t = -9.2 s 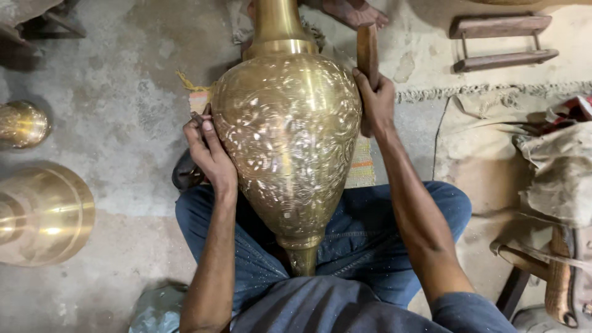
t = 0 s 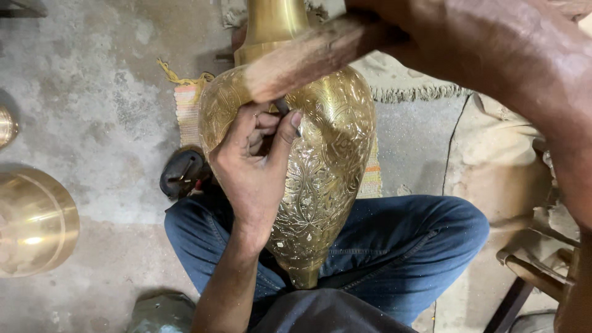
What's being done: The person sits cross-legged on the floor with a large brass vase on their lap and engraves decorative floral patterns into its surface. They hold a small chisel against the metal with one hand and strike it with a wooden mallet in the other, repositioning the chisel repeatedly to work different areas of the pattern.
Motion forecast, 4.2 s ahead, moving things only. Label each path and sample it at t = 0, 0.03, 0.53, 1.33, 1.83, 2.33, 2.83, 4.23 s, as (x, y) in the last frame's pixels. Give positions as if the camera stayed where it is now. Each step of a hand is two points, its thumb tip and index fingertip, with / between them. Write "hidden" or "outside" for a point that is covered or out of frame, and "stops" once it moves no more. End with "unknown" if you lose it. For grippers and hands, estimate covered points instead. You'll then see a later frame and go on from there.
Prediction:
wooden stick mallet: (344, 44) (333, 29) (341, 8) (379, 2) (342, 43) (346, 50) (349, 49) (364, 22)
right hand: (362, 31)/(377, 18) (362, 30)/(376, 22) (373, 29)/(389, 14) outside (365, 34)/(367, 12) (364, 47)/(365, 16) (368, 50)/(366, 22) (389, 31)/outside

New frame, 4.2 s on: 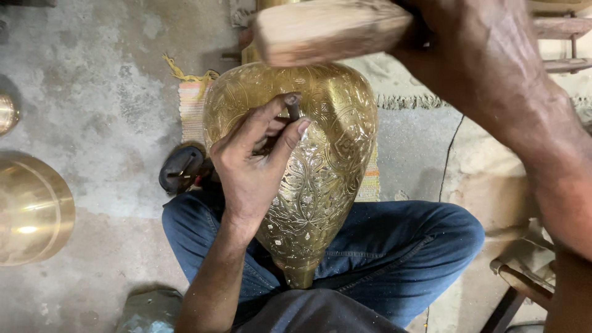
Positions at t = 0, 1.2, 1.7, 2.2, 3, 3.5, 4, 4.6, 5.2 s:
wooden stick mallet: (370, 28) (375, 20) (389, 27) (354, 76) (383, 34) (373, 53) (372, 33) (371, 26) (401, 34)
left hand: (303, 125)/(289, 98) (303, 127)/(289, 103) (303, 128)/(292, 97) (306, 132)/(298, 110) (305, 129)/(299, 104) (302, 131)/(289, 104) stops
right hand: (394, 38)/(401, 7) (368, 57)/(376, 34) (375, 71)/(388, 62) (372, 71)/(378, 37) (375, 72)/(391, 27) (392, 61)/(392, 30) (373, 63)/(379, 22) (379, 43)/(385, 38) (379, 60)/(380, 40)

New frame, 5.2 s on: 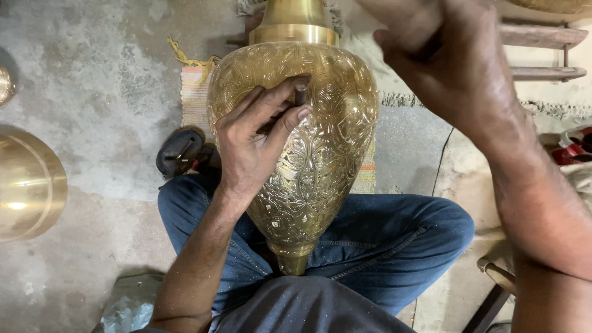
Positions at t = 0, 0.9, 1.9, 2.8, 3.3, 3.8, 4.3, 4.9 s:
small metal chisel: (301, 97) (303, 103) (306, 104) (295, 105) (305, 109) (307, 106) (312, 115) (310, 116)
wooden stick mallet: (407, 22) (370, 64) (410, 42) (387, 83) (367, 91) (371, 87) (459, 97) (381, 115)
left hand: (304, 114)/(294, 91) (305, 116)/(300, 94) (303, 120)/(300, 95) (292, 121)/(292, 97) (305, 124)/(301, 97) (307, 126)/(308, 102) (308, 131)/(310, 105) (310, 127)/(316, 101)
right hand: (383, 48)/(387, 27) (386, 61)/(395, 56) (387, 66)/(401, 45) (388, 88)/(403, 78) (373, 97)/(388, 86) (380, 100)/(393, 87) (407, 93)/(434, 72) (401, 109)/(409, 109)

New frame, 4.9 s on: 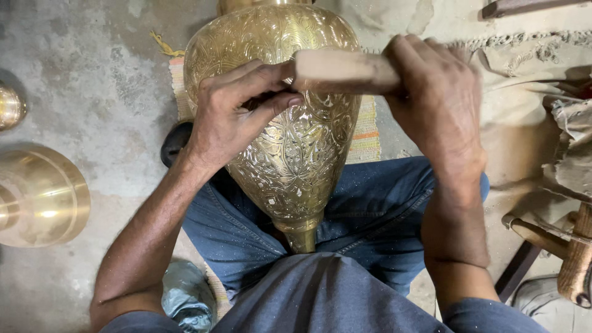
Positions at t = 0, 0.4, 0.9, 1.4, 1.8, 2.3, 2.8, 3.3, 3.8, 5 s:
small metal chisel: (291, 87) (299, 81) (303, 81) (306, 81) (305, 84) (296, 75) (296, 78) (295, 79) (298, 74) (302, 76)
wooden stick mallet: (370, 74) (430, 44) (434, 44) (436, 42) (377, 70) (383, 28) (373, 58) (372, 62) (413, 40) (436, 34)
right hand: (391, 64)/(399, 62) (391, 66)/(401, 67) (385, 66)/(406, 65) (388, 72)/(400, 69) (388, 75)/(404, 65) (393, 49)/(403, 32) (396, 48)/(401, 43) (398, 60)/(400, 59) (379, 58)/(394, 56) (386, 46)/(394, 44)

